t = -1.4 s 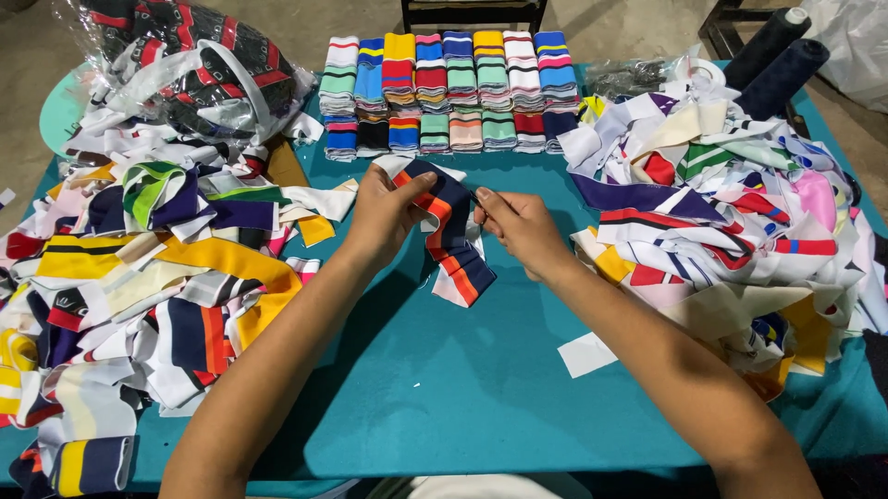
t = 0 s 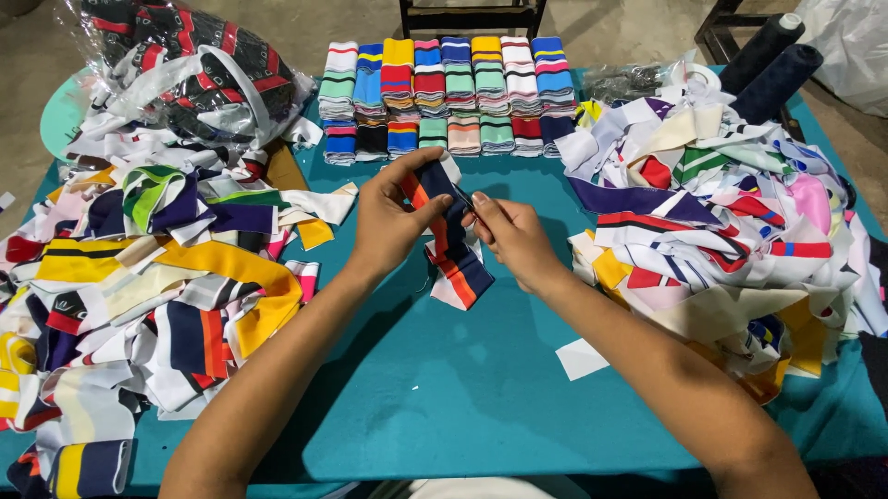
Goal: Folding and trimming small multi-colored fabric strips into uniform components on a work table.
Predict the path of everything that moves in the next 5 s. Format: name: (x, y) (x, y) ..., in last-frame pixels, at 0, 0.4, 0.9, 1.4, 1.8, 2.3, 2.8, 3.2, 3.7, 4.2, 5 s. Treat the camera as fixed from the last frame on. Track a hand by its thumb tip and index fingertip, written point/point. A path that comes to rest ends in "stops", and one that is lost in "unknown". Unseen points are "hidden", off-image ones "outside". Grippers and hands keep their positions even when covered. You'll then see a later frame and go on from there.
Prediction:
left hand: (447, 198)/(437, 145) (451, 197)/(431, 136) (459, 205)/(439, 144) (458, 206)/(438, 143) (464, 211)/(447, 146) (463, 210)/(440, 145) (461, 208)/(435, 140) (461, 210)/(433, 140) (457, 205)/(428, 134) (469, 218)/(447, 143) (476, 225)/(457, 149)

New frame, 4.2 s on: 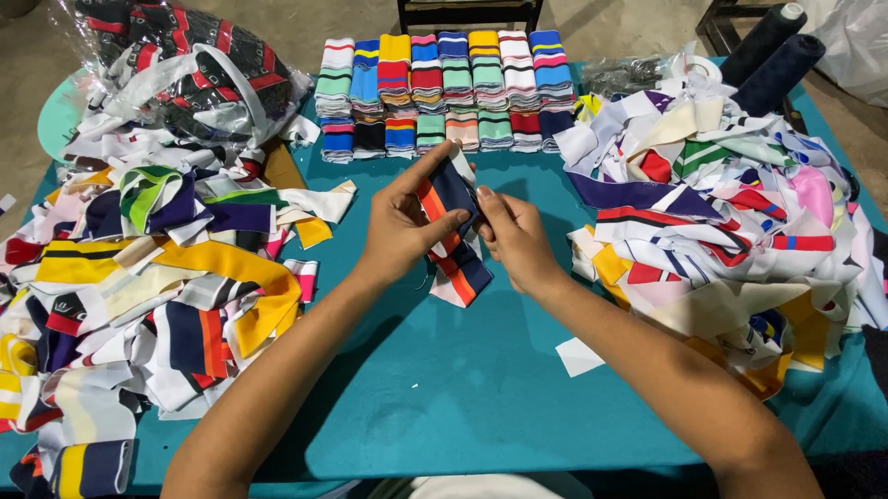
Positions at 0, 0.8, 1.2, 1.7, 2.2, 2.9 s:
left hand: (466, 215)/(444, 140) (473, 223)/(453, 146) (471, 222)/(451, 143) (468, 220)/(445, 141) (479, 228)/(459, 146) (469, 220)/(449, 142)

